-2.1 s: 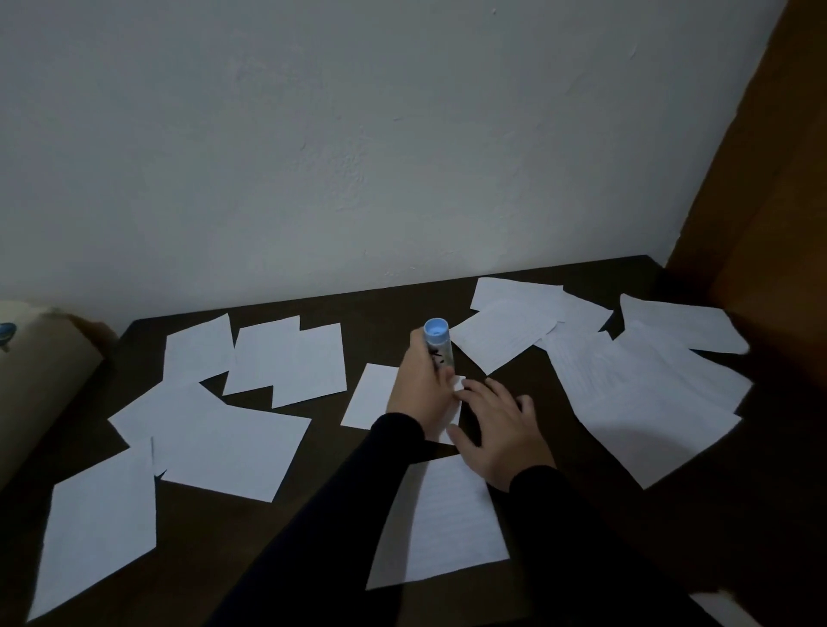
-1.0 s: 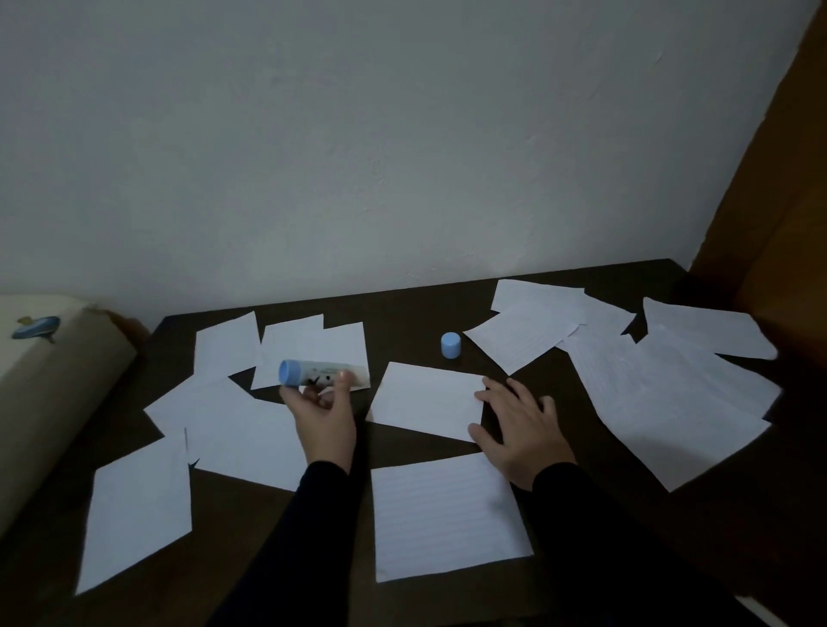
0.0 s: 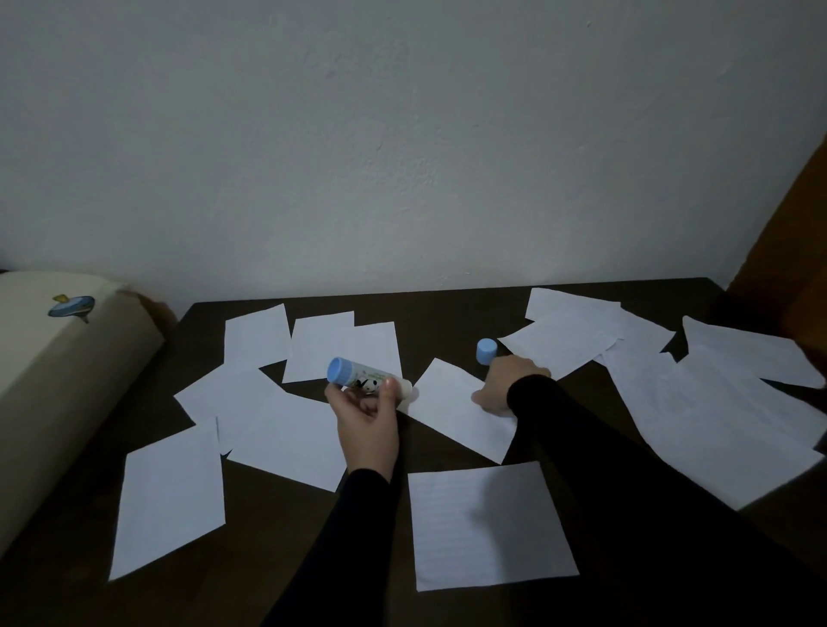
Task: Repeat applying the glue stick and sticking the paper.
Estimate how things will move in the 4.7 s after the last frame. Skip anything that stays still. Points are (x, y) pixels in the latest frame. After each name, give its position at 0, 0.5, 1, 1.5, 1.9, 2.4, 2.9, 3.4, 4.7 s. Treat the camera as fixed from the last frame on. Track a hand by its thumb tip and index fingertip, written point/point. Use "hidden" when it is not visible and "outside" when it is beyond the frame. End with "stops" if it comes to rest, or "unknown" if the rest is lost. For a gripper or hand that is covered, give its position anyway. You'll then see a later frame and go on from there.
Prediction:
glue stick with blue base: (370, 380) (370, 380) (397, 383) (461, 387) (468, 404) (382, 367) (464, 325) (425, 334) (378, 373)
plain white paper sheet: (461, 408) (459, 389) (449, 402) (451, 401) (450, 400) (450, 402) (457, 413) (454, 406) (450, 406)
left hand: (390, 378)/(352, 366) (390, 379)/(355, 367) (421, 389)/(388, 369) (478, 411)/(450, 366) (477, 427)/(468, 377) (407, 379)/(376, 349) (474, 342)/(459, 308) (433, 352)/(418, 314) (394, 400)/(379, 403)
right hand: (481, 393)/(500, 377) (502, 366)/(500, 378) (478, 387)/(486, 386) (489, 427)/(475, 395) (490, 425)/(476, 394) (489, 428)/(474, 398) (474, 401)/(474, 368) (475, 402)/(473, 369) (462, 419)/(469, 381)

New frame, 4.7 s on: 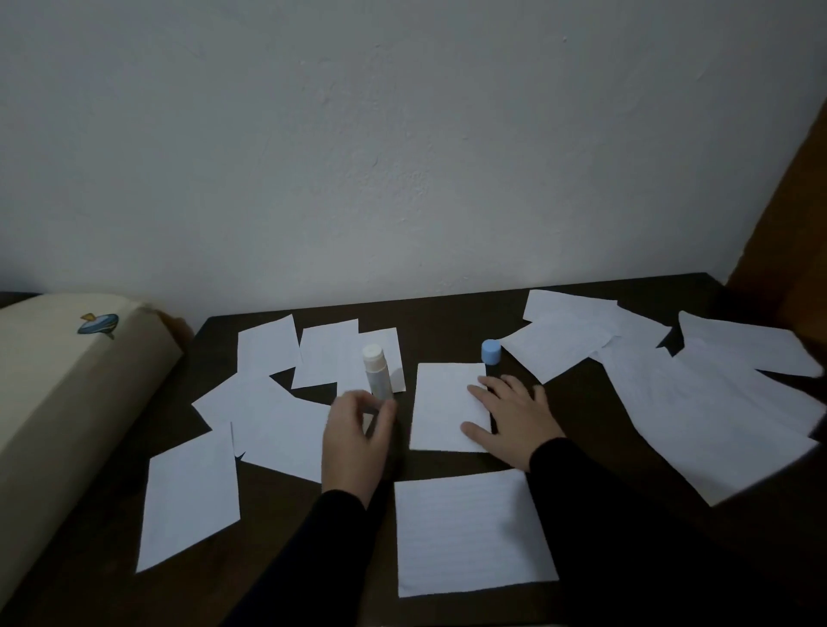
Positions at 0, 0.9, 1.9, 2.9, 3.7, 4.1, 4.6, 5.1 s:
plain white paper sheet: (450, 406) (480, 420) (483, 421) (463, 463) hidden hidden hidden hidden
lined white paper sheet: (722, 443) (728, 446) (720, 444) (484, 410) (477, 414) stops
left hand: (394, 401)/(380, 403) (483, 451)/(447, 419) (480, 453)/(447, 410) (470, 407)/(472, 414) (445, 423)/(435, 423) (446, 426)/(440, 426) (446, 426)/(438, 431) (474, 428)/(452, 395)
right hand: (461, 418)/(468, 382) (673, 453)/(700, 425) (640, 417)/(681, 392) (466, 371)/(482, 357) (512, 386)/(524, 372) (514, 391)/(525, 376) (515, 395)/(529, 376) (461, 412)/(452, 382)

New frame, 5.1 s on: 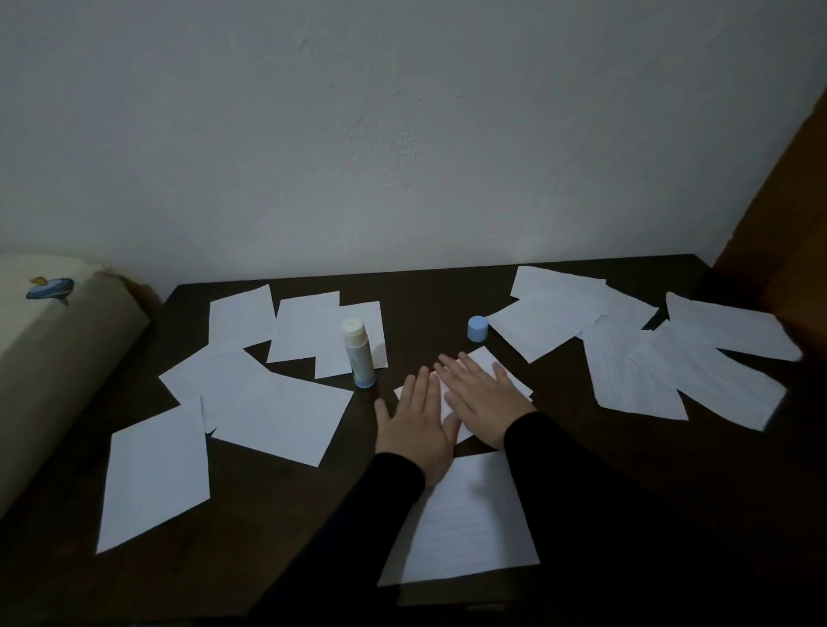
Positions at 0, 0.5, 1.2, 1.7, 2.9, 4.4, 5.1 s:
glue stick with blue base: (359, 354) (359, 354) (359, 354) (359, 354) (352, 407) (252, 384) (267, 380)
lined white paper sheet: (461, 396) (452, 399) (458, 398) (458, 398) (461, 427) (445, 494) (445, 494)
plain white paper sheet: (283, 416) (283, 416) (283, 416) (283, 416) (283, 416) (298, 417) (345, 385)
left hand: (457, 406)/(436, 372) (439, 426)/(409, 384) (454, 415)/(426, 376) (382, 384)/(354, 365) (405, 462)/(351, 416) (265, 388)/(242, 367) (275, 385)/(257, 364)
right hand: (444, 390)/(436, 359) (470, 392)/(478, 359) (449, 398)/(450, 361) (451, 384)/(476, 350) (478, 404)/(481, 377) (312, 405)/(342, 372) (385, 377)/(381, 364)

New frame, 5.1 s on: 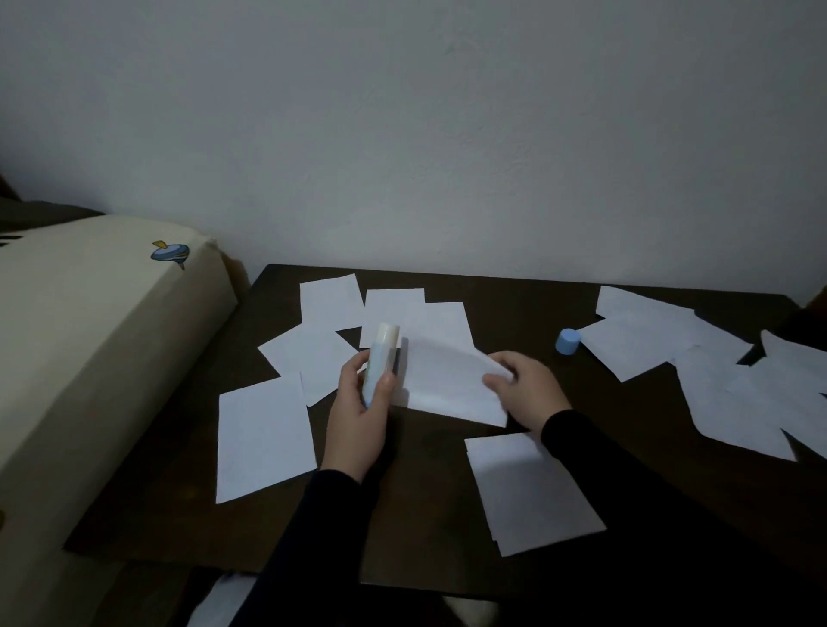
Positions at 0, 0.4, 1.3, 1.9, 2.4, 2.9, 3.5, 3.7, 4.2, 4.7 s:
glue stick with blue base: (381, 363) (485, 408) (517, 379) (571, 382) (584, 395) (537, 384) (491, 372) (465, 352) (581, 341) (581, 346)
plain white paper sheet: (446, 379) (535, 392) (543, 408) (548, 398) stops
left hand: (390, 368)/(370, 346) (518, 449)/(484, 417) (531, 403)/(511, 361) (581, 396)/(573, 368) (586, 414)/(588, 378) (537, 409)/(541, 378) (494, 393)/(493, 367) (483, 363)/(468, 342) (586, 360)/(576, 334) (583, 369)/(579, 339)
right hand: (484, 375)/(479, 362) (566, 390)/(565, 368) (576, 412)/(563, 382) (586, 425)/(580, 382) (587, 429)/(580, 384) (585, 428)/(581, 387) stops

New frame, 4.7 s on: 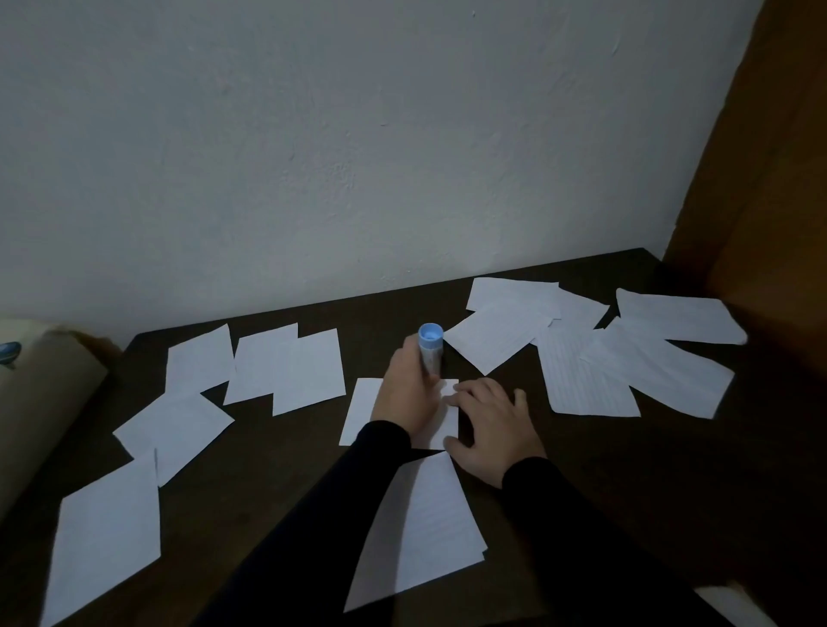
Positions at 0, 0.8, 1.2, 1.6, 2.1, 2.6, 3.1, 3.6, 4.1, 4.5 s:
glue stick with blue base: (432, 352) (331, 357) (292, 382) (402, 385) (422, 396) (376, 409) (319, 390) (367, 337) (405, 330) (366, 335)
plain white paper sheet: (399, 414) (402, 407) (399, 396) (396, 403) (391, 404) (397, 404) (395, 393) (397, 403) stops
left hand: (438, 375)/(430, 345) (353, 369)/(328, 348) (316, 382)/(280, 376) (421, 400)/(399, 370) (436, 414)/(422, 377) (388, 430)/(377, 393) (341, 395)/(313, 373) (383, 352)/(364, 328) (412, 349)/(403, 321) (377, 354)/(361, 325)
right hand: (441, 432)/(443, 394) (441, 431)/(441, 394) (436, 420)/(434, 397) (444, 419)/(429, 403) (443, 416)/(430, 395) (445, 417)/(430, 395) (439, 425)/(426, 409) (414, 392)/(417, 363) stops

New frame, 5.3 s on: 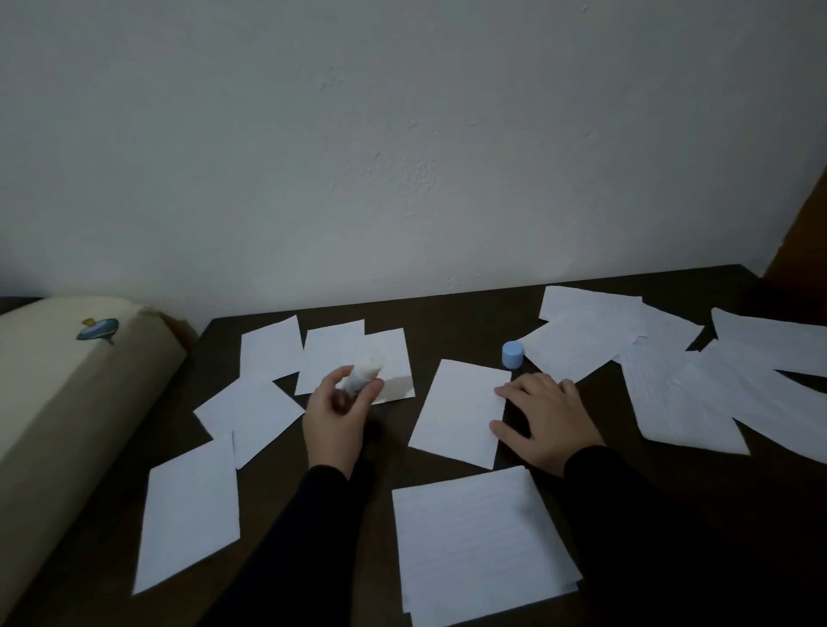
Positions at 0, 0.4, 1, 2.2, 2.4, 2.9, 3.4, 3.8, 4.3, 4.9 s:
glue stick with blue base: (360, 376) (366, 393) stops
plain white paper sheet: (461, 411) (457, 419) (485, 430) (505, 427) (505, 428) (503, 459) (503, 459) hidden hidden hidden
lined white paper sheet: (681, 402) (681, 402) (681, 402) (636, 404) (620, 383) (495, 406) (501, 415) (498, 426) (492, 423) (490, 427)
left hand: (374, 380)/(354, 368) (378, 400)/(360, 388) (477, 442)/(435, 410) (484, 441)/(455, 406) (485, 442)/(457, 409) (451, 421)/(436, 448) (466, 432)/(451, 451) (462, 438)/(450, 451) (480, 412)/(467, 375) (463, 436)/(440, 401)
right hand: (487, 416)/(494, 386) (478, 421)/(486, 381) (523, 419)/(544, 394) (637, 434)/(693, 430) (642, 421)/(659, 407) (528, 411)/(540, 356) (541, 396)/(552, 382) (541, 405)/(553, 388) (488, 412)/(476, 382) (520, 425)/(527, 386)

